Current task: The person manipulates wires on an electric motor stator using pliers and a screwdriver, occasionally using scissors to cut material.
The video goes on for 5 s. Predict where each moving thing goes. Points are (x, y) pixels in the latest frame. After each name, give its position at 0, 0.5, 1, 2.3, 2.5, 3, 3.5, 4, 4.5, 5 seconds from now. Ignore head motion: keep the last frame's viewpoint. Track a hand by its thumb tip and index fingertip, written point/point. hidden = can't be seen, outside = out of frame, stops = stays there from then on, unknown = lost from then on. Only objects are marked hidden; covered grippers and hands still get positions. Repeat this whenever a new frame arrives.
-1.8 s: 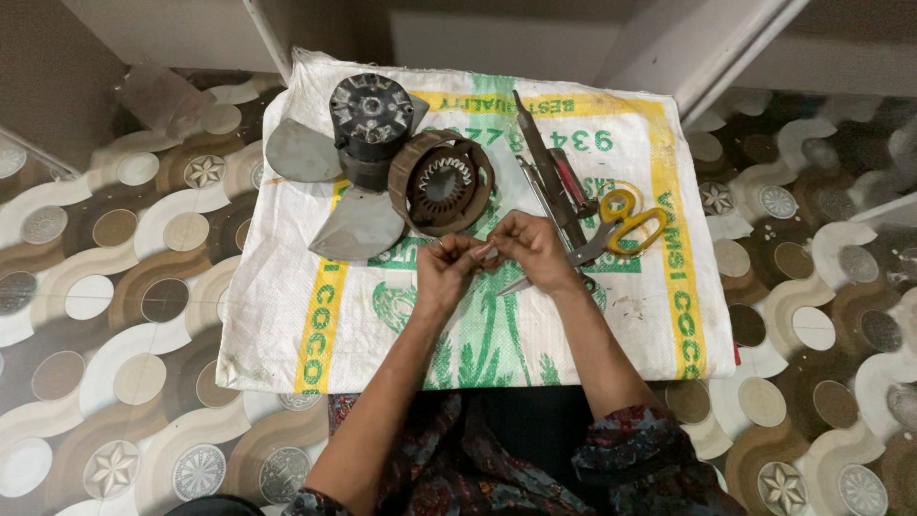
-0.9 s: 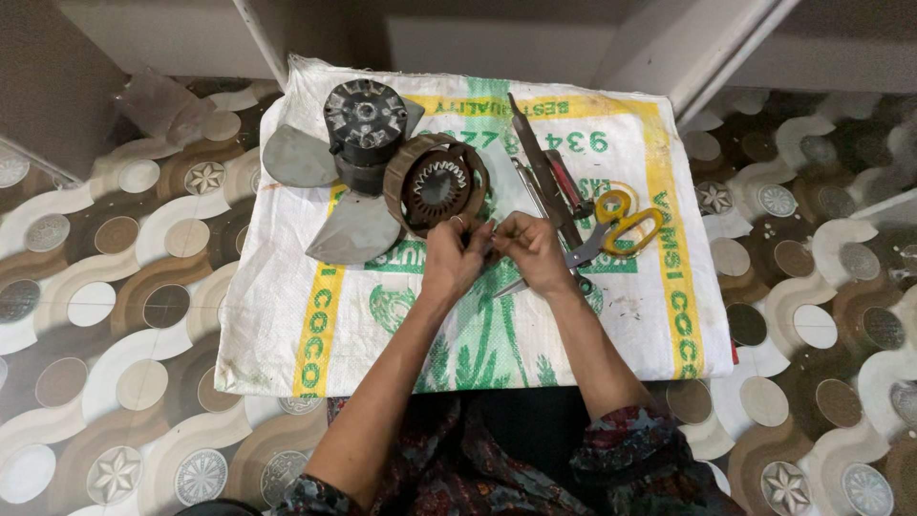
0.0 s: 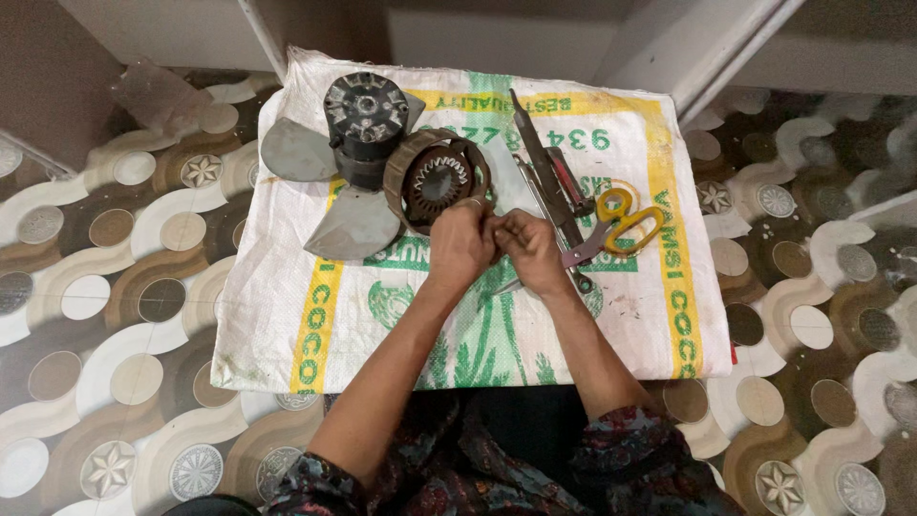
left hand: (493, 216)/(487, 214) (492, 214)/(483, 211) (490, 229)/(486, 210) (468, 279)/(470, 250) (461, 289)/(461, 257) (461, 291)/(469, 249) (464, 287)/(474, 253) (468, 285)/(470, 260) (471, 288)/(472, 265) (469, 285)/(470, 268)
right hand: (495, 233)/(489, 229) (495, 236)/(490, 233) (495, 235)/(495, 238) (501, 288)/(500, 272) (505, 274)/(505, 269) (530, 227)/(508, 217) (509, 237)/(506, 242) (502, 249)/(500, 251) (509, 256)/(496, 250) (510, 255)/(495, 246)

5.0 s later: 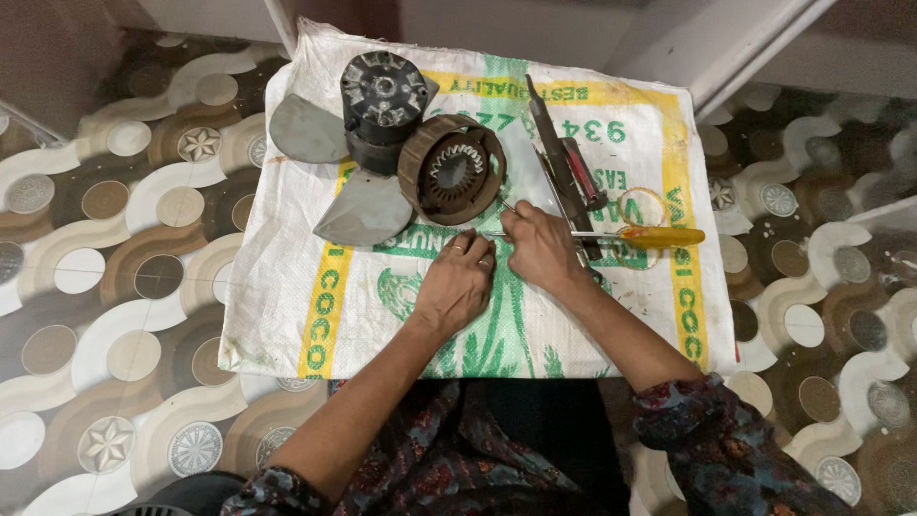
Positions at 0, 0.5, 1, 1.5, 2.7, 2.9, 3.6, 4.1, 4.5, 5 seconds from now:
left hand: (487, 271)/(488, 254) (490, 273)/(490, 248) (492, 276)/(491, 254) (491, 267)/(481, 248) (474, 262)/(473, 218) (475, 261)/(471, 216) (480, 235)/(480, 231) (485, 225)/(483, 233) (482, 229)/(485, 237) (486, 238)/(487, 240)
right hand: (527, 243)/(513, 233) (520, 231)/(519, 231) (521, 231)/(520, 230) (521, 234)/(519, 233) (518, 249)/(521, 245) (522, 250)/(534, 251) (494, 243)/(494, 236) (500, 239)/(493, 231) (497, 240)/(498, 234) (499, 244)/(496, 238)

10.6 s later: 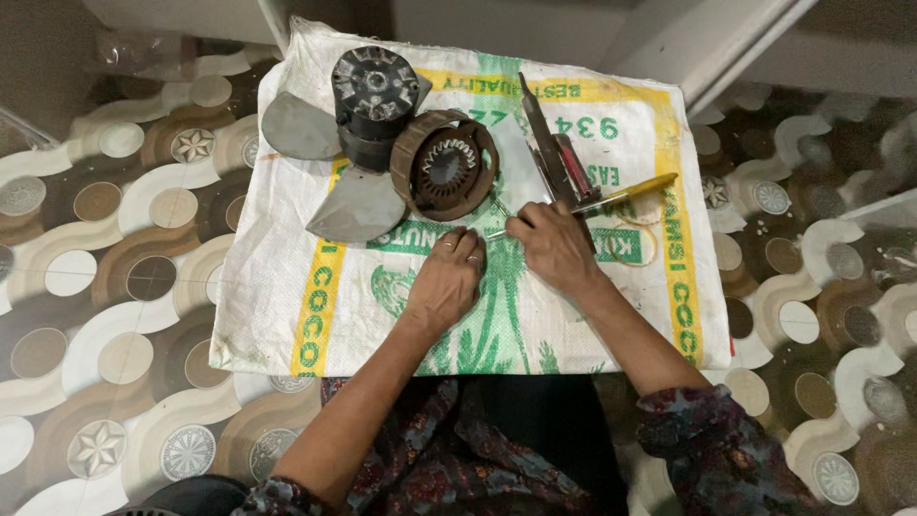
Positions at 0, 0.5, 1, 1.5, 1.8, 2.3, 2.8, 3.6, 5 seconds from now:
yellow-handled scissors: (593, 205) (606, 232) (603, 227) (609, 216) (608, 233) (601, 251) (609, 235) (612, 234) (600, 221)
left hand: (474, 269)/(479, 238) (477, 270)/(486, 235) (481, 271)/(486, 245) (483, 268)/(486, 244) (481, 270)/(487, 245) (483, 269)/(487, 248) (484, 263)/(483, 243) (481, 256)/(471, 209) (479, 251)/(474, 224)
right hand: (522, 230)/(515, 231) (517, 232)/(511, 229) (522, 235)/(510, 231) (528, 235)/(515, 233) (517, 236)/(504, 229) (512, 237)/(503, 225) (519, 232)/(508, 231) (528, 238)/(512, 235) (509, 240)/(492, 239)

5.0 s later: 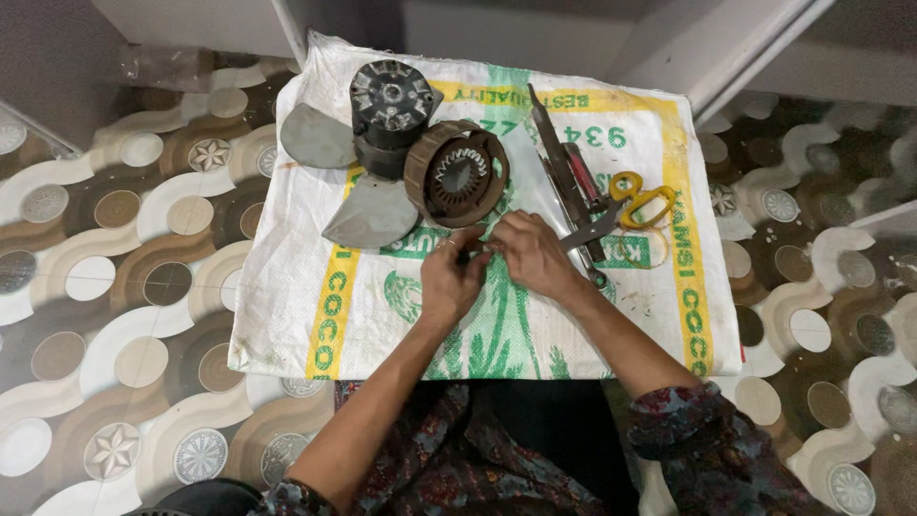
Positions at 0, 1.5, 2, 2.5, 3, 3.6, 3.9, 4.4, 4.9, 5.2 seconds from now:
brown round motor stator: (457, 173) (457, 173) (457, 173) (457, 173) (457, 173) (470, 172) (467, 171) (475, 171) (481, 163) (485, 164)
small white insulation paper piece: (486, 247) (492, 253) (489, 251) (488, 235) (493, 216) (497, 190) (491, 186) (499, 181) hidden hidden
left hand: (485, 255)/(479, 228) (487, 255)/(482, 249) (481, 251)/(485, 246) (486, 230)/(489, 232) (482, 205)/(487, 211) (447, 181)/(432, 149) (455, 181)/(430, 137) (468, 173)/(451, 131) (482, 157)/(463, 115) (483, 160)/(467, 115)
right hand: (514, 244)/(497, 244) (508, 260)/(497, 248) (503, 254)/(498, 254) (499, 240)/(497, 237) (493, 223)/(493, 213) (503, 193)/(502, 195) (499, 187)/(500, 190) (519, 183)/(509, 184) (526, 179)/(512, 176) (513, 178)/(513, 179)

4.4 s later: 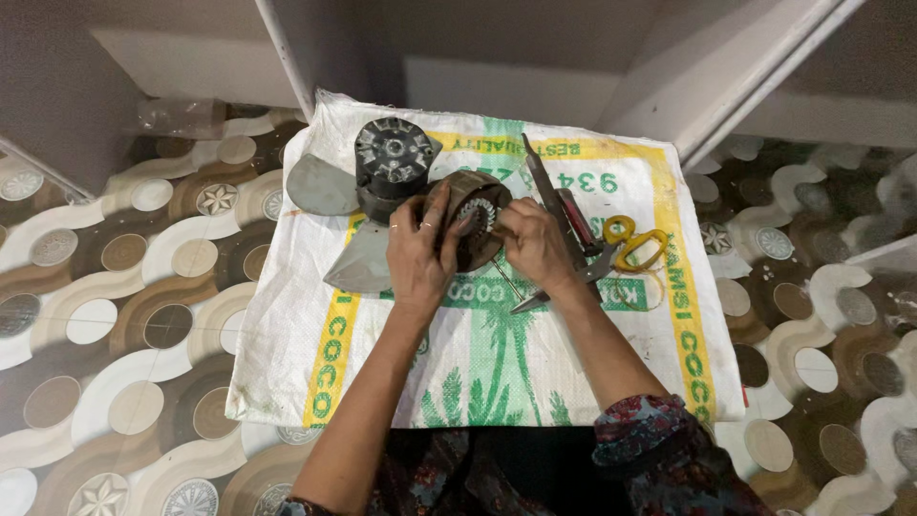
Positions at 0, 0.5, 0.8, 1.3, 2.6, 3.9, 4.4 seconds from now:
left hand: (460, 221)/(444, 184) (473, 207)/(455, 169) (474, 209)/(458, 169) (485, 210)/(467, 172) (482, 206)/(458, 166) stops

